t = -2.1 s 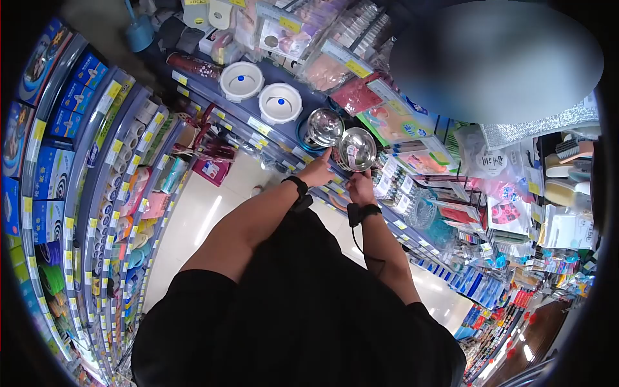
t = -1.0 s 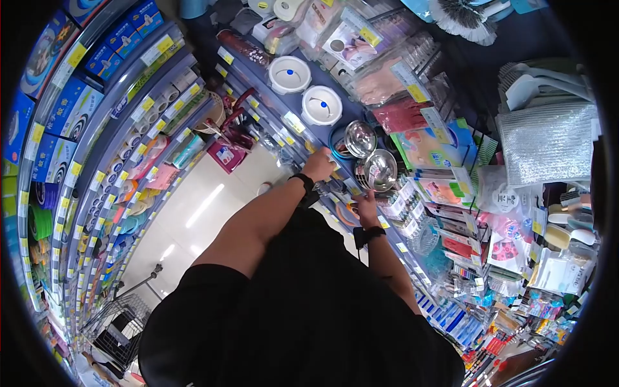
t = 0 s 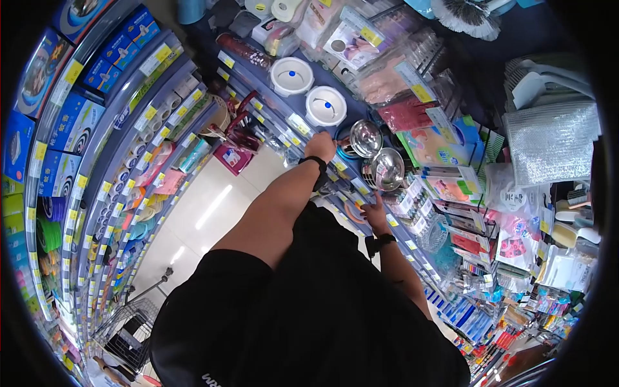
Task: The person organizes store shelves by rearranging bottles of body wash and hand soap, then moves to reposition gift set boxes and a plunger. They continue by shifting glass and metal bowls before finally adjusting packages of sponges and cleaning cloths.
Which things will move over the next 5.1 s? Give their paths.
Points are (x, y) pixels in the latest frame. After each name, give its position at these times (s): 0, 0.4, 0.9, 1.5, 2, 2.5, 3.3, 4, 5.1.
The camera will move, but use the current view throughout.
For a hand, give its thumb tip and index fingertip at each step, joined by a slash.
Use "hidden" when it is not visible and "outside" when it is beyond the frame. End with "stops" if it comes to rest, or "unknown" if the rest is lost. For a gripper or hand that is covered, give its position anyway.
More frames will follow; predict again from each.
left hand: (335, 141)/(325, 140) (337, 143)/(326, 140) (341, 142)/(325, 138) (330, 144)/(323, 138) (317, 117)/(311, 128) (314, 120)/(308, 130) (286, 88)/(281, 93) (281, 88)/(278, 91) (272, 119)/(272, 121)

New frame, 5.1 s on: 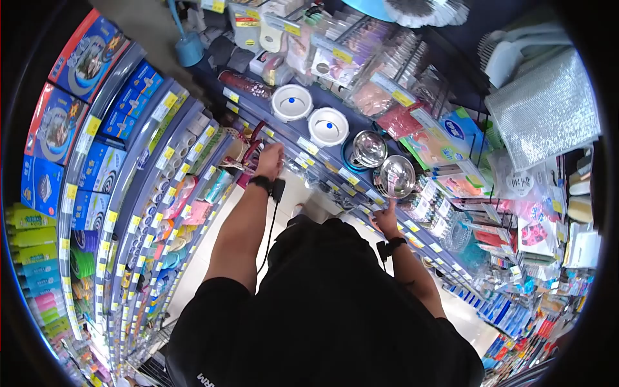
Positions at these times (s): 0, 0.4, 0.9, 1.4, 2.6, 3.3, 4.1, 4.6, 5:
left hand: (280, 145)/(281, 147) (269, 222)/(269, 227) (270, 198)/(269, 195) (284, 200)/(282, 199) (353, 242)/(346, 238) (314, 232)/(310, 230) (248, 194)/(249, 194) (235, 206)/(234, 206) (239, 206)/(238, 204)
right hand: (375, 213)/(388, 200) (376, 214)/(389, 199) (367, 218)/(375, 200) (377, 221)/(374, 216) (422, 272)/(419, 273) (393, 255)/(390, 256) (336, 111)/(363, 79) (332, 57)/(362, 26) (334, 62)/(349, 40)

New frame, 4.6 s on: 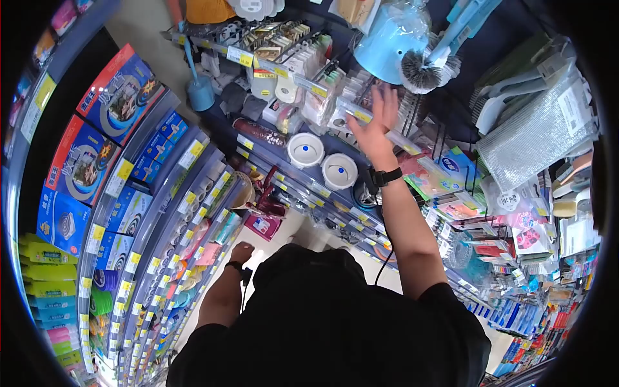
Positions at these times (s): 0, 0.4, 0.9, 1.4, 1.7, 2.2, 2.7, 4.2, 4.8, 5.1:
left hand: (252, 248)/(251, 247) (256, 248)/(255, 245) (260, 241)/(257, 241) (257, 241)/(254, 240) (257, 245)/(256, 240) (261, 236)/(259, 234) (256, 236)/(256, 231) (344, 204)/(345, 194) (369, 236)/(370, 230) (341, 225)/(343, 220)
right hand: (352, 115)/(378, 89) (354, 120)/(367, 101) (360, 127)/(369, 105) (371, 147)/(384, 122) (384, 153)/(413, 134) (397, 128)/(422, 108) (386, 124)/(419, 113) (427, 163)/(457, 151) (424, 148)/(445, 136) (421, 159)/(440, 149)

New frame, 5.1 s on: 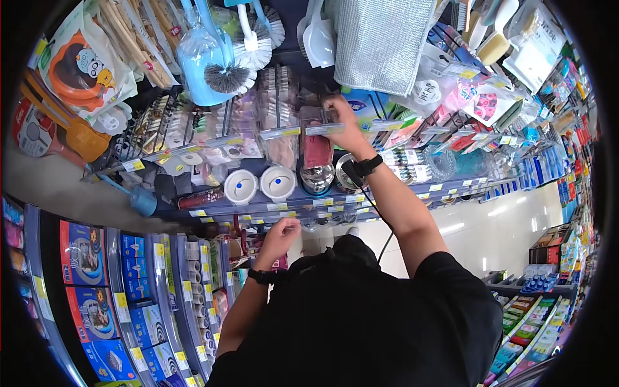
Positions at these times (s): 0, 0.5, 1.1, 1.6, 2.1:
blue and green cleaning cloth pack: (365, 111) (365, 111) (365, 111) (355, 117) (352, 115)
left hand: (299, 229)/(299, 223) (296, 233)/(295, 229) (299, 224)/(298, 220) (329, 217)/(329, 213) (310, 226)/(310, 223)
right hand: (315, 128)/(325, 105) (309, 123)/(318, 78) (344, 134)/(355, 111) (378, 113)/(394, 100) (379, 104)/(381, 103)

